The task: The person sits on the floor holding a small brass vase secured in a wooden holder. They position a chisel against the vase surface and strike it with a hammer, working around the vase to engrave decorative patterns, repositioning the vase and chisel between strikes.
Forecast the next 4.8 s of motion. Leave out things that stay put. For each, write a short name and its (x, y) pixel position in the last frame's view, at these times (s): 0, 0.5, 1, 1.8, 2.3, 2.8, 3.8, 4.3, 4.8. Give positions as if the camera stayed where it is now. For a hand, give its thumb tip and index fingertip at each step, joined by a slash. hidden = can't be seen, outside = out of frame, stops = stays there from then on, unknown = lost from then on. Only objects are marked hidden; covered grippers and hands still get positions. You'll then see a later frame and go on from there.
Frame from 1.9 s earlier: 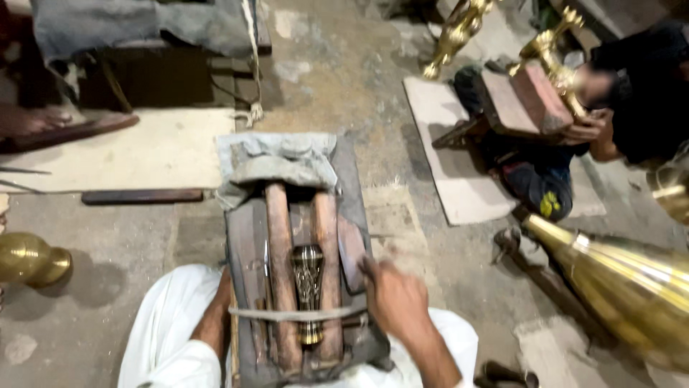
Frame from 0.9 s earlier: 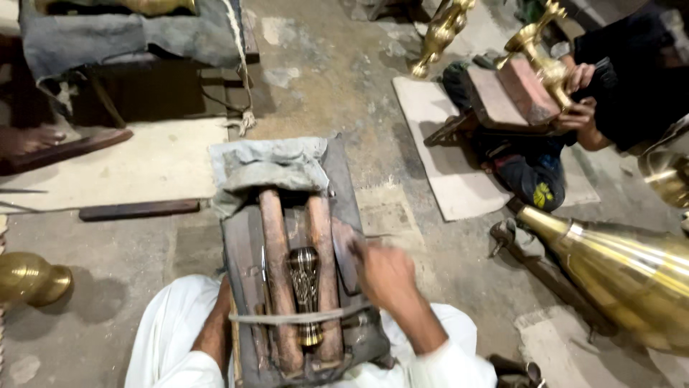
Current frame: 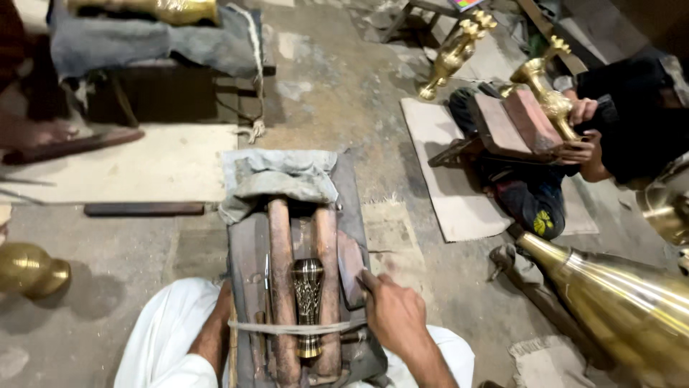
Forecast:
dark metal divider tool: (365, 280) (357, 257) (356, 262) (359, 272) (364, 280) (356, 255) (364, 279) (356, 253) (360, 271)

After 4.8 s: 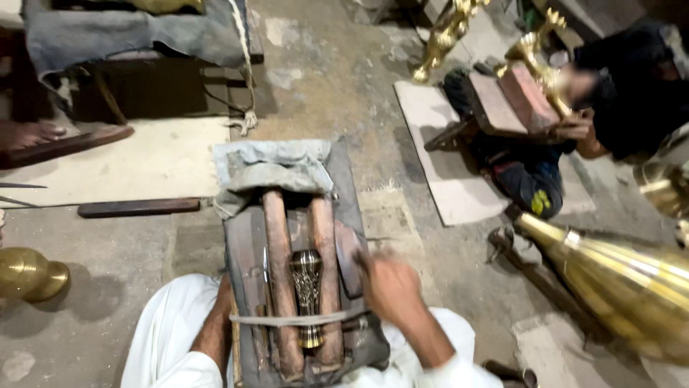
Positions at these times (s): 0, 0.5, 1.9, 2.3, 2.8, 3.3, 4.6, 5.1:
dark metal divider tool: (360, 259) (365, 268) (364, 279) (367, 287) (358, 261) (365, 279) (358, 260) (365, 280)
left hand: (256, 260)/(263, 260) (255, 261)/(262, 257) (242, 260)/(257, 261) (244, 260)/(257, 260) (245, 260)/(257, 259) (249, 257)/(261, 254) (239, 260)/(256, 260) (246, 257)/(256, 251)
right hand: (361, 269)/(357, 253) (365, 273)/(356, 252) (367, 292)/(364, 264) stops

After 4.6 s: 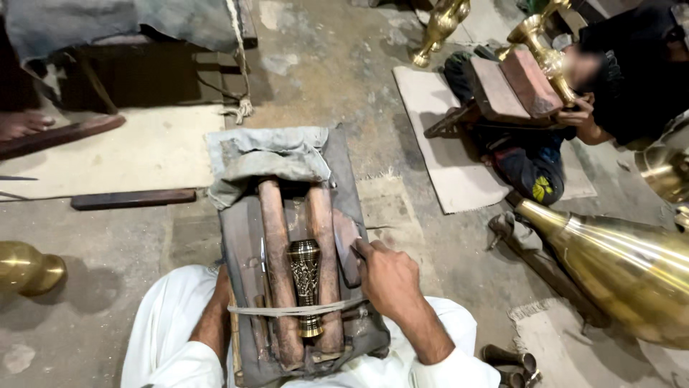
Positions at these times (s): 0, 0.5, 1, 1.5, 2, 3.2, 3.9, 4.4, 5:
dark metal divider tool: (357, 249) (365, 269) (367, 271) (358, 253) (367, 273) (363, 263) (364, 263) (360, 255) (359, 254)
left hand: (238, 250)/(255, 250) (245, 248)/(255, 241) (244, 248)/(254, 245) (243, 249)/(255, 249) (250, 250)/(259, 250) (240, 243)/(239, 224) (239, 243)/(253, 243) stops

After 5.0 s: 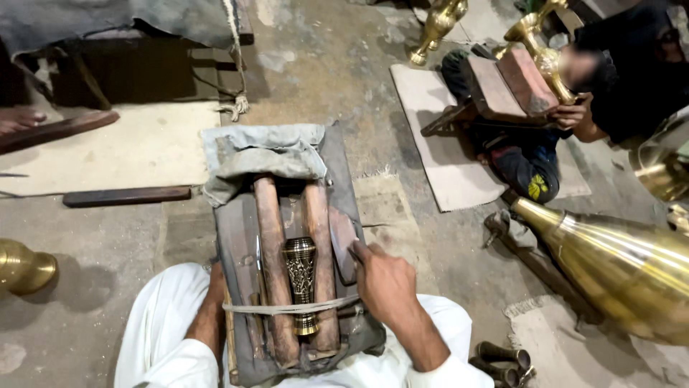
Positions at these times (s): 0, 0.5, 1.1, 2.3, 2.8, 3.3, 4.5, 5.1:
dark metal divider tool: (355, 252) (360, 263) (355, 252) (358, 253) (358, 255) (350, 232) (380, 279) (365, 299)
left hand: (236, 243)/(250, 242) (233, 242)/(235, 227) (239, 242)/(246, 237) (249, 246)/(255, 242) (252, 250)/(259, 249) (246, 250)/(255, 248) (246, 247)/(255, 240) (238, 245)/(251, 240)
right hand: (362, 273)/(357, 254) (361, 273)/(357, 250) (361, 272)/(357, 254) (360, 260)/(354, 242) (359, 261)/(353, 243) (354, 253)/(352, 240) (385, 255)/(361, 242) (376, 278)/(351, 272)

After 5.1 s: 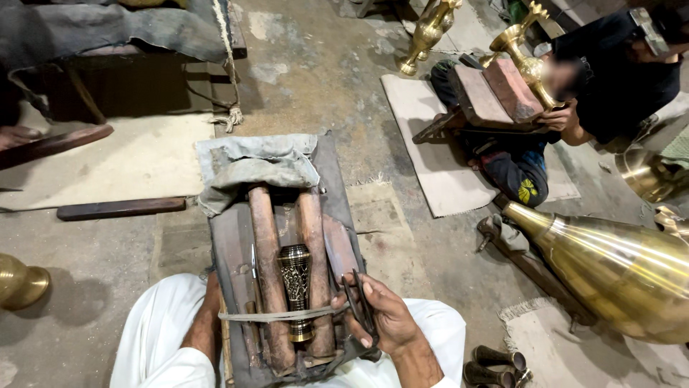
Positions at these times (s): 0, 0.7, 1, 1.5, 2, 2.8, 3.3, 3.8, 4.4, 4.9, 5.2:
dark metal divider tool: (361, 305) (371, 282) (375, 284) (377, 281) (380, 282) (369, 258) (372, 265) (377, 279) (351, 239) (358, 263) (349, 238)
left hand: (233, 255)/(246, 250) (237, 258)/(246, 253) (240, 261)/(245, 254) (244, 259)/(247, 251) (233, 258)/(246, 254) (241, 261)/(246, 252) (230, 253)/(242, 247) (246, 256)/(253, 251) (236, 259)/(243, 251) (247, 260)/(250, 252) (236, 256)/(246, 251)
right hand: (370, 284)/(345, 279) (367, 279)/(365, 260) (367, 289)/(371, 263) (367, 288)/(368, 251) (371, 285)/(370, 252) (368, 271)/(361, 241) (372, 272)/(362, 243) (369, 272)/(362, 247) (368, 272)/(354, 249) (368, 273)/(352, 249) (363, 265)/(350, 244)

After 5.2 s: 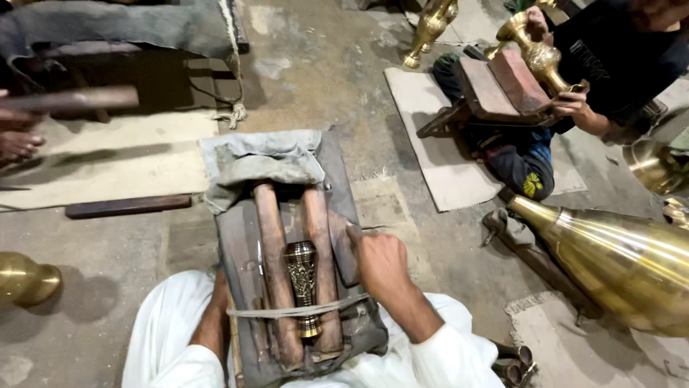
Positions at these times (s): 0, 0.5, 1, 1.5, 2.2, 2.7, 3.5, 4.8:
dark metal divider tool: (354, 234) (369, 261) (371, 261) (361, 235) (376, 258) (385, 249) (368, 267) (359, 235)
right hand: (369, 260)/(355, 240) (373, 268)/(361, 245) (371, 263)/(361, 239) (372, 256)/(360, 232) (371, 265)/(365, 240) (372, 250)/(376, 227) (367, 266)/(364, 256) (362, 248)/(360, 246)

